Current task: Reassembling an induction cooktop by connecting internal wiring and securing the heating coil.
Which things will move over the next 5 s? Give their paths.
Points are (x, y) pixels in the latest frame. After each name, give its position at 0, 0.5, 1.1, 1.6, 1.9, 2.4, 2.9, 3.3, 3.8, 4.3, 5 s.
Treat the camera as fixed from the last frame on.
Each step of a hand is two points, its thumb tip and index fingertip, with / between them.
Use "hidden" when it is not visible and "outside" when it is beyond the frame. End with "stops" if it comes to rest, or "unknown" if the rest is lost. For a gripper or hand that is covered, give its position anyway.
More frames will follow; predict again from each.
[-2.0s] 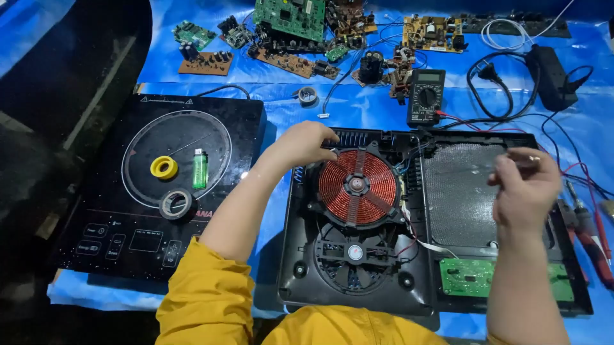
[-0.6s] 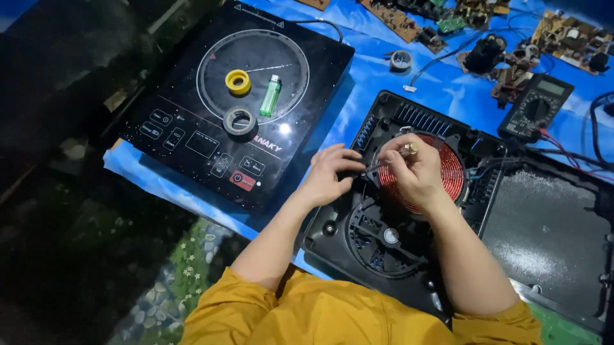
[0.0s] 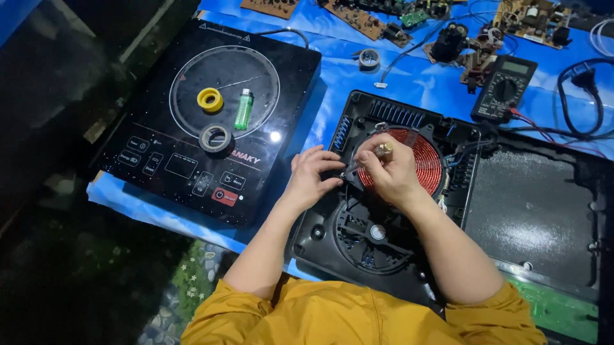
clear tester screwdriver with brass cap: (366, 161) (367, 157) (349, 155) (349, 163) (353, 163) (351, 163) (349, 163) (351, 163) hidden hidden (381, 156)
left hand: (341, 183)/(343, 166) (341, 182)/(343, 166) (349, 172)/(347, 168) (350, 171)/(351, 166) (355, 171)/(349, 167) (357, 170)/(347, 170) (349, 169)/(348, 166) (353, 166)/(353, 164) (353, 173)/(347, 166) (350, 174)/(350, 166) (344, 171)/(338, 167)
right hand: (360, 147)/(357, 152) (357, 148)/(363, 147) (340, 168)/(334, 149) (349, 154)/(353, 161) (362, 150)/(374, 156) (341, 174)/(344, 161) (342, 159)/(340, 148) (343, 152)/(344, 159) (335, 159)/(338, 166) (349, 165)/(342, 161) (395, 163)/(389, 155)

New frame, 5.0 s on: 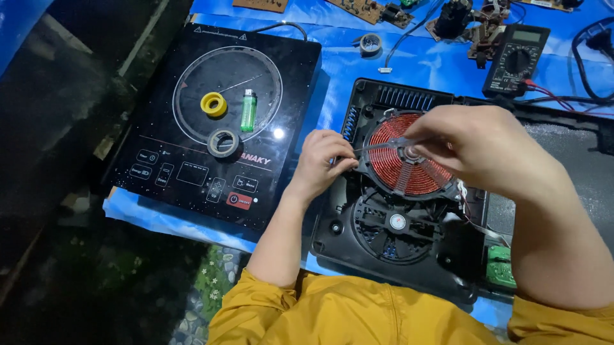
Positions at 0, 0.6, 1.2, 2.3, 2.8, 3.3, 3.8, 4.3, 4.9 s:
clear tester screwdriver with brass cap: (398, 145) (461, 170) (501, 198) (514, 194) (504, 187) (490, 195) (491, 192) stops
left hand: (358, 163)/(352, 159) (342, 156)/(341, 153) (333, 160)/(339, 150) (462, 194)/(472, 188) (476, 197)/(477, 195) (482, 206)/(482, 199) (487, 202)/(485, 196) (491, 202)/(497, 189) (477, 201)/(483, 196)
right hand: (414, 150)/(407, 142) (479, 176)/(476, 163) (518, 204)/(521, 191) (527, 187)/(514, 187) (497, 172)/(504, 177) (491, 197)/(485, 187) (492, 190)/(501, 197) (507, 184)/(503, 195) (513, 187)/(497, 189)

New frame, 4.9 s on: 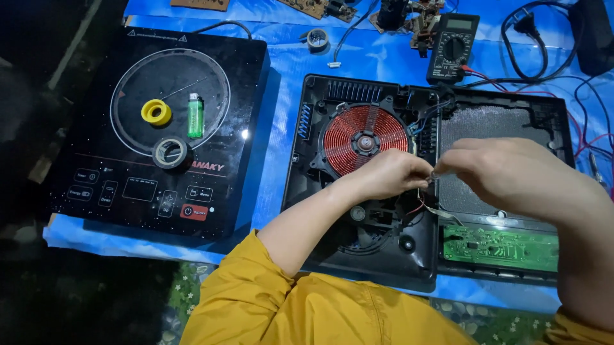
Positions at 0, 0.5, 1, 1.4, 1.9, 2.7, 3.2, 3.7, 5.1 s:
clear tester screwdriver with brass cap: (436, 174) (434, 181) (435, 180) (452, 178) (509, 189) (551, 205) (534, 206) (520, 207) (511, 191)
left hand: (427, 187)/(433, 181) (416, 191)/(416, 181) (415, 188)/(420, 187) (419, 190)/(411, 180) (432, 182)/(431, 175) (382, 157)/(390, 136) (268, 147)/(280, 137) (297, 151)/(298, 153) (318, 167)/(310, 163)
right hand: (454, 171)/(442, 174) (455, 186)/(448, 183) (465, 180)/(453, 182) (481, 182)/(471, 177) (541, 198)/(531, 180) (560, 220)/(565, 191) unknown

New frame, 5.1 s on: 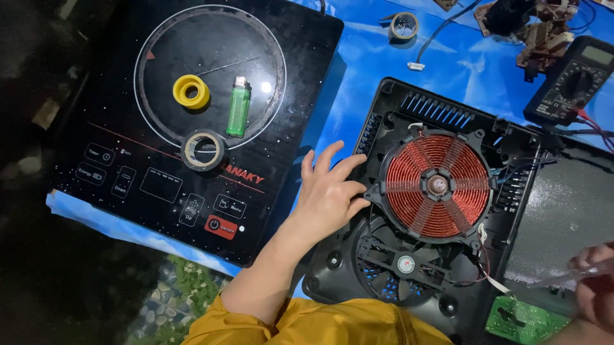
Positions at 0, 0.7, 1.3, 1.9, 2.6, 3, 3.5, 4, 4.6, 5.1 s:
clear tester screwdriver with brass cap: (576, 275) (510, 268) (506, 274) (512, 273) (518, 276) (513, 272) stops
left hand: (367, 204)/(359, 197) (369, 208)/(358, 192) (375, 205)/(363, 193) (368, 209)/(363, 190) (368, 204)/(364, 193) (376, 211)/(375, 174) (467, 144)/(466, 133) (482, 140)/(475, 143) (480, 137)/(478, 143) (466, 134)/(473, 134)
right hand: outside/(603, 258) (495, 261)/(489, 249) (488, 270)/(478, 257) (491, 264)/(482, 255) (496, 264)/(491, 266) (490, 265)/(484, 265) stops

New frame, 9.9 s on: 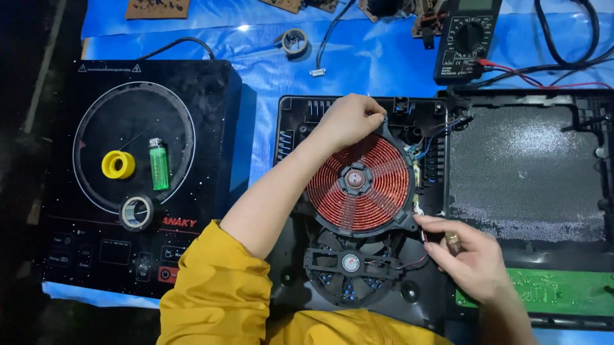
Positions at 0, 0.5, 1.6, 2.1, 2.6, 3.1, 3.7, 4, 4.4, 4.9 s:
clear tester screwdriver with brass cap: (453, 244) (449, 247) (449, 248) (452, 247) (454, 246) (444, 249) (441, 242) (442, 244) (439, 244) (433, 245)
left hand: (381, 115)/(386, 116) (371, 168)/(361, 136) (372, 208)/(368, 122) (370, 206)/(367, 121) (370, 204)/(368, 121) (375, 202)/(366, 123) (375, 202)/(366, 123) (369, 207)/(363, 128) (301, 250)/(290, 212) (332, 282)/(315, 246)
right hand: (427, 247)/(423, 228) (425, 246)/(419, 234) (426, 248)/(420, 236) (428, 244)/(421, 233) (430, 245)/(423, 230) (426, 252)/(416, 225) (427, 243)/(418, 226) (423, 247)/(415, 230) (422, 247)/(412, 223) (420, 245)/(410, 220)

